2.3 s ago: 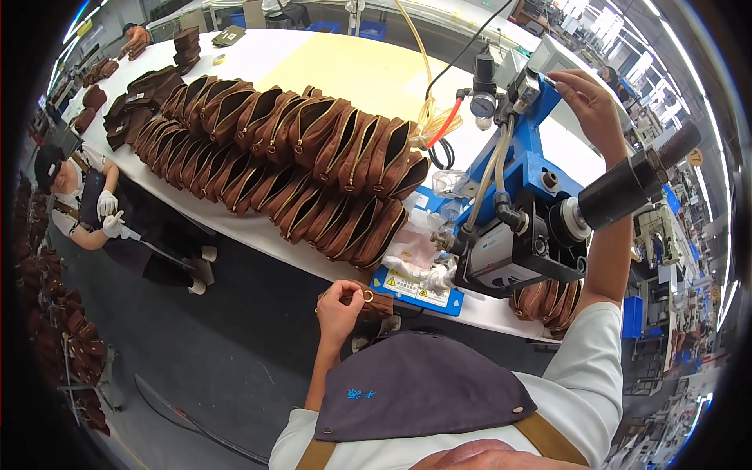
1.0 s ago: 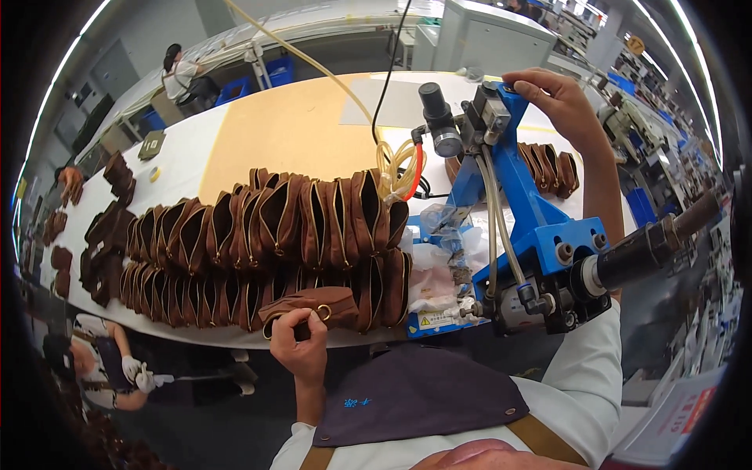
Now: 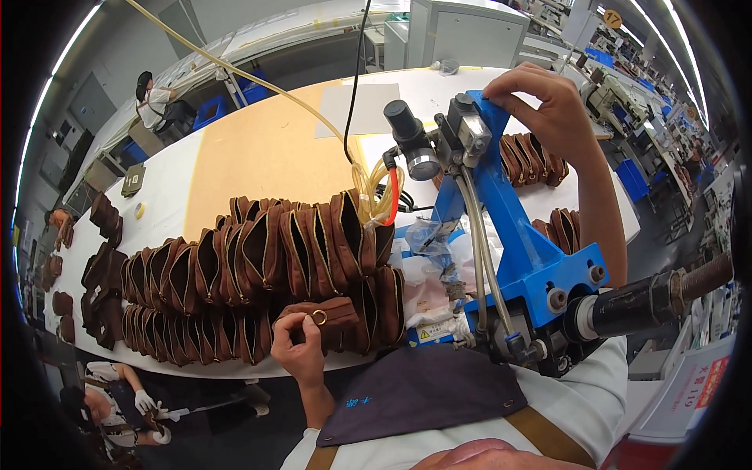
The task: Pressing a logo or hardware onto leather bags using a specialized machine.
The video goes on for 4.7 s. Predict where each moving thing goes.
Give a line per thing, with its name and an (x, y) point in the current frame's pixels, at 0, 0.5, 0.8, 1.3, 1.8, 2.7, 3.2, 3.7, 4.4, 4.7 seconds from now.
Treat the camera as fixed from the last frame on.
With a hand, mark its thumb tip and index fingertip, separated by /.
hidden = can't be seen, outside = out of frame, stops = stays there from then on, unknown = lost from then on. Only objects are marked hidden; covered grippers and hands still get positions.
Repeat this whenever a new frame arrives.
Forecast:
brown leather zip pouch: (322, 322) (323, 320) (324, 319) (324, 320) (366, 362) (402, 371) (404, 376) (446, 397) (471, 354) (470, 339)
small gold metal fitting: hidden (486, 95) (486, 95) hidden hidden (443, 370) (449, 373) (458, 358) (472, 336) (471, 315)
right hand: (499, 98)/(491, 92) (516, 95)/(502, 88) (508, 95)/(492, 87) (489, 96)/(478, 89) (478, 88)/(471, 85) (453, 372)/(451, 366) (452, 373)/(453, 366) (467, 411)/(465, 386) (470, 354)/(476, 329) (473, 334)/(475, 311)

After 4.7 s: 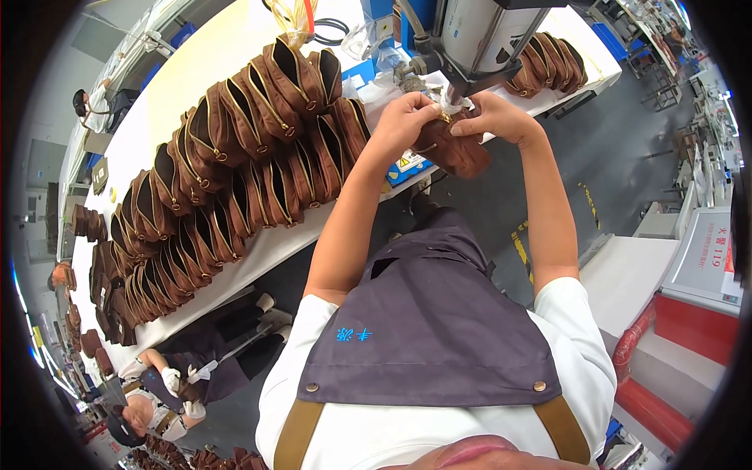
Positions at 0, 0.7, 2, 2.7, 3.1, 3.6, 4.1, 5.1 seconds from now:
brown leather zip pouch: (454, 145) (447, 147) outside outside outside outside outside hidden
brown leather zip pouch: (523, 74) (523, 74) (523, 74) (504, 65) (514, 122) (451, 196) (432, 234) (421, 156)
left hand: (437, 108)/(435, 113) (437, 106)/(435, 110) (508, 100)/(494, 81) (513, 87)/(504, 83) (520, 161)/(512, 144) (449, 208)/(449, 208) (423, 240)/(421, 242) (426, 154)/(410, 160)
right hand: (452, 132)/(449, 114) (454, 129)/(442, 113) outside (539, 30)/(531, 23) (539, 119)/(511, 92) (476, 182)/(453, 170) (431, 111)/(429, 107) outside

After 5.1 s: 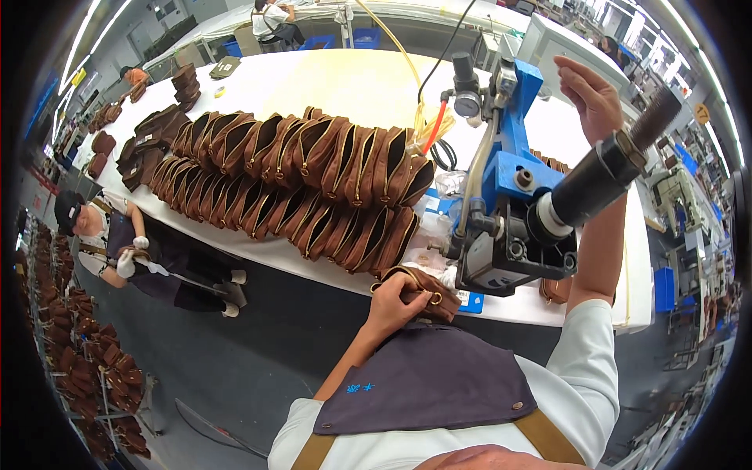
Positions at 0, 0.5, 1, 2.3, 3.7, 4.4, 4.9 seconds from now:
brown leather zip pouch: (423, 293) (418, 295) (410, 295) (353, 306) (451, 304) (456, 315) (623, 253)
small gold metal fitting: hidden hidden (532, 72) (393, 307) hidden hidden hidden
left hand: (427, 294)/(413, 289) (424, 302)/(416, 294) (413, 295)/(408, 289) (388, 311)/(385, 304) (455, 262)/(453, 267) (446, 301)/(443, 306) (506, 293)/(505, 283)
right hand: (565, 73)/(554, 62) (541, 71)/(533, 63) (536, 80)/(527, 64) (395, 312)/(396, 297) (461, 290)/(457, 275) (447, 326)/(461, 291) (630, 260)/(635, 254)

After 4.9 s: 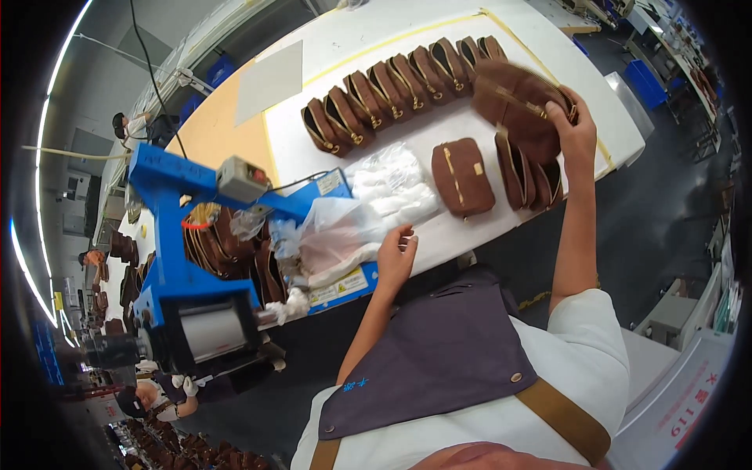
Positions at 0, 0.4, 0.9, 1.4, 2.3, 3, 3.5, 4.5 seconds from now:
brown leather zip pouch: (521, 108) (516, 62) (498, 80) (498, 80) hidden hidden hidden hidden
brown leather zip pouch: (463, 177) (463, 177) (454, 185) (382, 300) (341, 349) (291, 362) (294, 357) (304, 357)
left hand: (413, 240)/(408, 229) (458, 210)/(438, 196) (465, 196)/(452, 188) (367, 342)/(336, 304) (318, 361)/(307, 328) (284, 356)/(298, 353) (288, 358)/(300, 357) (299, 350)/(308, 355)
right hand: (541, 107)/(550, 92) (512, 72)/(525, 62) (496, 77)/(490, 67) (394, 244)/(382, 250) (340, 338)/(339, 324) (308, 350)/(286, 351) (328, 298)/(318, 286) (334, 232)/(339, 225)

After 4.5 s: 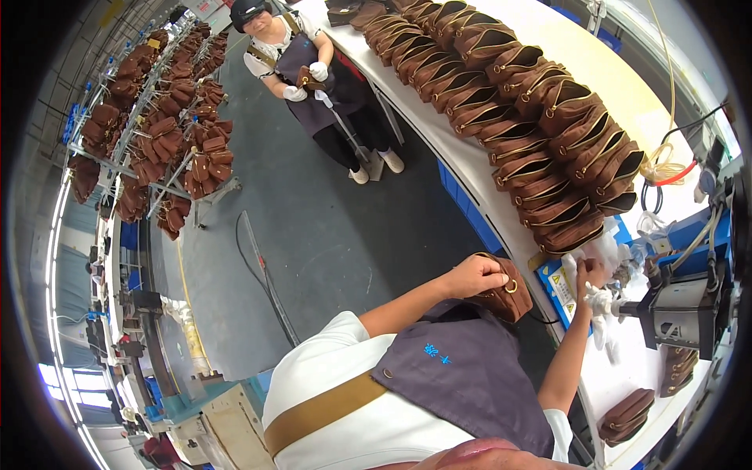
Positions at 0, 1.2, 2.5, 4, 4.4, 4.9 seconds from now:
brown leather zip pouch: (502, 289) (568, 292) (568, 293) (526, 292) (516, 277) (516, 269)
left hand: (504, 278)/(495, 286) (568, 291)/(554, 284) (569, 284)/(570, 268) (538, 291)/(542, 275) (532, 303)/(540, 294) (530, 304)/(542, 294)
right hand: (580, 261)/(585, 264) (676, 255)/(676, 251) unknown

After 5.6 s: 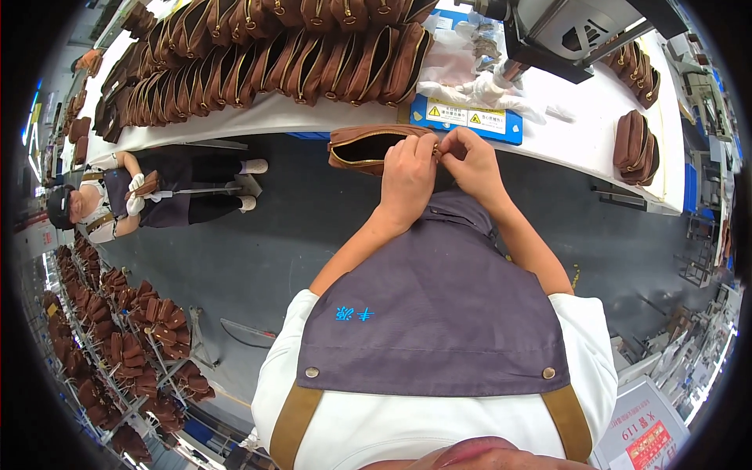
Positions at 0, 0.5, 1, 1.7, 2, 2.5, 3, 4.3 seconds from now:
brown leather zip pouch: (378, 149) (452, 175) (485, 161) (487, 121) (485, 120) (490, 146) (585, 142) (652, 97)
small gold metal fitting: (438, 149) hidden hidden hidden hidden (487, 114) (588, 142) hidden
left hand: (434, 156)/(435, 142) (459, 171)/(456, 164) (493, 130)/(486, 122) (488, 70)/(488, 74) (486, 70)/(486, 72) (478, 101)/(477, 102) (583, 133)/(578, 121) (541, 120)/(539, 117)
right hand: (444, 155)/(444, 150) (463, 166)/(466, 141) (489, 151)/(496, 132) (497, 103)/(487, 74) (496, 104)/(482, 74) (492, 130)/(493, 93) (581, 160)/(600, 116) (644, 109)/(652, 105)

